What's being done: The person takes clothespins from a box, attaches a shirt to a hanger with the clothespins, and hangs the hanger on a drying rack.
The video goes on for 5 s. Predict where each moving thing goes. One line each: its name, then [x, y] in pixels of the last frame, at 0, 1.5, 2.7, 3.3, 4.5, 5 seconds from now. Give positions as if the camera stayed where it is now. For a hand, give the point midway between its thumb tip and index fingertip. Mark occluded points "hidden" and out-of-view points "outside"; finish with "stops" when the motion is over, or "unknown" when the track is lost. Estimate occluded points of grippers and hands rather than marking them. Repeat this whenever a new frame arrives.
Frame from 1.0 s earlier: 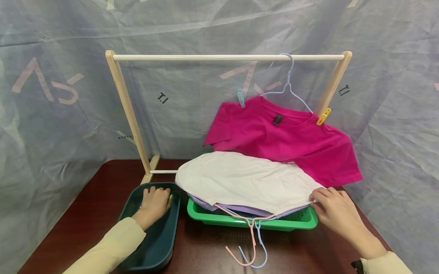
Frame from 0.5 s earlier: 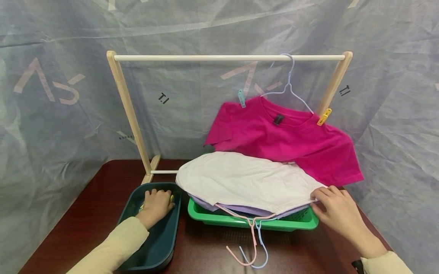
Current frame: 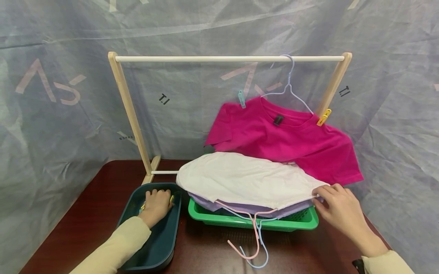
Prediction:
white T-shirt on pink hanger: [248, 179] [245, 170] stops
yellow clothespin: [171, 199] [166, 200] [167, 165] [181, 153] [198, 154] [198, 155]
left hand: [171, 203] [165, 199] [168, 167] [183, 156] [199, 155] [199, 156]
right hand: [314, 197] [315, 182] [313, 173] stops

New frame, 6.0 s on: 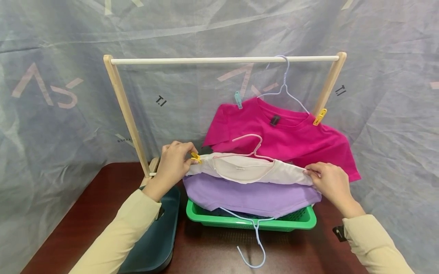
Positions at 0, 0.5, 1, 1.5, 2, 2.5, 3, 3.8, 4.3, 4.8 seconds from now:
left hand: [199, 158] [197, 155] [179, 163] [169, 184] [165, 200] [162, 203] stops

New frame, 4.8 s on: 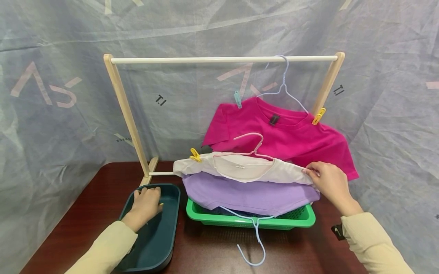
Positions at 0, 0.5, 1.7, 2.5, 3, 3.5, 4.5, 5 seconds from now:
white T-shirt on pink hanger: [243, 168] [243, 168] [243, 168] [243, 168] [244, 164] [242, 159] [242, 168] [242, 167]
yellow clothespin: [161, 205] [163, 198] [184, 173] [221, 178] [243, 182] [262, 179] [293, 170] [297, 166]
left hand: [161, 203] [163, 198] [188, 173] [225, 180] [245, 183] [266, 179] [294, 167] [297, 163]

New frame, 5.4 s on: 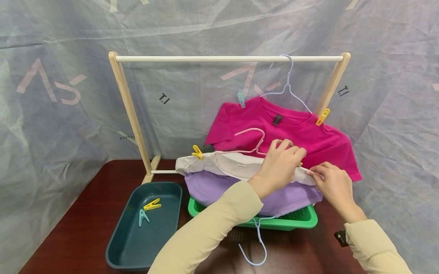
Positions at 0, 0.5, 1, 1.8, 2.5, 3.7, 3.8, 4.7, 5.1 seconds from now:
yellow clothespin: [198, 151] [198, 150] [198, 147] [198, 147] [198, 147] [197, 142] [197, 141] [198, 147] [198, 147]
yellow clothespin: [299, 164] [297, 162] [295, 159] stops
left hand: [300, 163] [300, 161] [295, 158] [293, 158] [284, 164] [221, 156] [213, 154] [184, 155] [185, 155]

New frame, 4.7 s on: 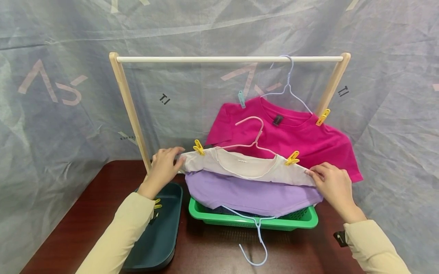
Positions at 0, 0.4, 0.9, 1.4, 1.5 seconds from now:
white T-shirt on pink hanger: [246, 166] [247, 166] [247, 163] [248, 154] [249, 152]
yellow clothespin: [199, 147] [199, 147] [199, 144] [198, 131] [197, 127]
yellow clothespin: [293, 158] [293, 158] [293, 154] [296, 138] [297, 134]
left hand: [185, 155] [186, 155] [185, 153] [183, 141] [183, 138]
right hand: [311, 172] [311, 172] [313, 169] [317, 154] [317, 150]

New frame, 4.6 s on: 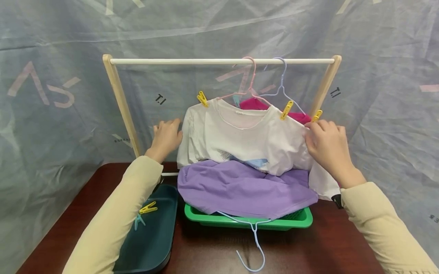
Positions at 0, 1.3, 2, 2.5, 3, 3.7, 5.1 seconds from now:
yellow clothespin: [148, 208] [148, 208] [148, 208] [148, 208] [155, 207] hidden [164, 186]
left hand: [181, 126] [156, 176] [155, 200] [155, 205] [155, 207] [158, 208] [164, 185]
right hand: [309, 131] [299, 197] [301, 206] [302, 205] [301, 202] [302, 196] [301, 185]

